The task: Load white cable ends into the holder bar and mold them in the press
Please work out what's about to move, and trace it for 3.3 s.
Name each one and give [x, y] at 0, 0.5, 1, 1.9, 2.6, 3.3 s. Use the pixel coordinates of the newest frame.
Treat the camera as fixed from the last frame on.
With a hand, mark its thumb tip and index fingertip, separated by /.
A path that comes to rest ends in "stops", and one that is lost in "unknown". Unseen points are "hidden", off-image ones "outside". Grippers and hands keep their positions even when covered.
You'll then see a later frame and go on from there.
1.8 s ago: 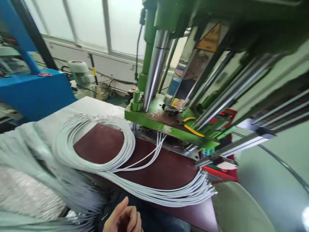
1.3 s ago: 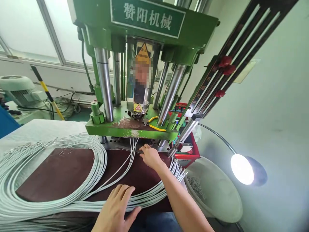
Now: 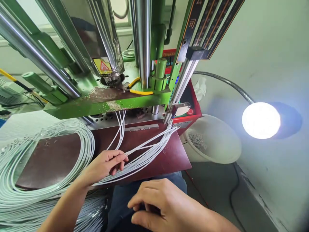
bunch of four white cables: [140, 147] [133, 161] [129, 152] [112, 145] [121, 152] [126, 158]
left hand: [130, 157]/[128, 167] [128, 171]/[127, 172] [126, 164]/[123, 165] [104, 156]/[103, 167] [118, 166]/[114, 168] [122, 165]/[113, 170]
right hand: [133, 223]/[129, 213] [144, 173]/[141, 169] [129, 191]/[125, 183] [145, 170]/[140, 168] [144, 168]/[144, 140] [153, 171]/[146, 150]

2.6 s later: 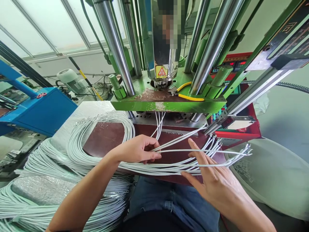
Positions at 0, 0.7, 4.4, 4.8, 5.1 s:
bunch of four white cables: [167, 147] [172, 154] hidden [191, 178] [194, 184]
right hand: [185, 170]/[191, 143] [197, 176]/[191, 153] [222, 158]/[201, 151] [188, 170]/[178, 165] [188, 167]/[178, 151]

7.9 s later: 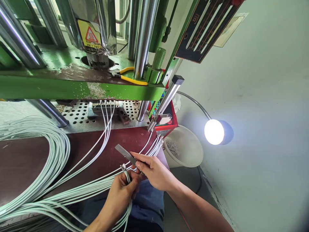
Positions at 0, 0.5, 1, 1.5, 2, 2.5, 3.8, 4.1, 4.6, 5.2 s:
metal holder bar: [132, 159] [138, 155] [137, 156] [133, 156] [134, 157] [139, 155] [134, 158] [135, 160] [141, 154] [139, 154]
bunch of four white cables: [130, 197] [135, 197] [134, 197] [132, 197] [136, 197] [137, 196] [134, 196] [138, 197] [140, 194] [138, 193]
left hand: [145, 174]/[138, 187] [137, 174]/[139, 177] [139, 170]/[136, 180] [141, 171]/[134, 181] [141, 170]/[140, 182] [138, 168]/[137, 170] [138, 167]/[134, 181] [139, 170]/[137, 182] [134, 167]/[131, 185] [133, 167]/[130, 180]
right hand: [136, 165]/[128, 155] [142, 159]/[133, 153] [142, 160]/[132, 154] [138, 162]/[129, 153] [139, 160]/[130, 153] [145, 158]/[135, 152] [138, 165]/[131, 154] [142, 164]/[132, 155] [147, 157]/[137, 151] [146, 158]/[136, 152]

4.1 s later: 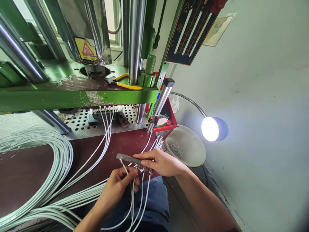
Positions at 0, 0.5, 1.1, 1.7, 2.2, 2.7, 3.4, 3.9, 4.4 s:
metal holder bar: [135, 161] [140, 155] [138, 155] [136, 157] [137, 163] [135, 154] [127, 140] stops
bunch of four white cables: [139, 197] [140, 193] [139, 193] [138, 193] [143, 195] [139, 187] [136, 162] stops
left hand: [139, 170]/[138, 182] [134, 167]/[132, 186] [133, 167]/[131, 180] [135, 167]/[131, 182] [136, 168]/[134, 178] [133, 170]/[135, 179] [102, 121]/[101, 123] [109, 118]/[114, 119] [104, 129]/[109, 133]
right hand: [142, 164]/[132, 157] [146, 158]/[137, 152] [145, 159]/[136, 154] [143, 161]/[133, 152] [145, 164]/[134, 159] [142, 156]/[132, 153] [134, 142]/[132, 144] unknown

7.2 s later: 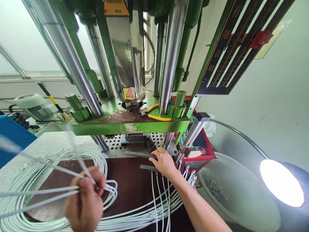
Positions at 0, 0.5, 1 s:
bunch of four white cables: [161, 198] [161, 198] [163, 208]
right hand: [151, 159]/[151, 157] [153, 158]/[154, 155] [159, 172]/[158, 170]

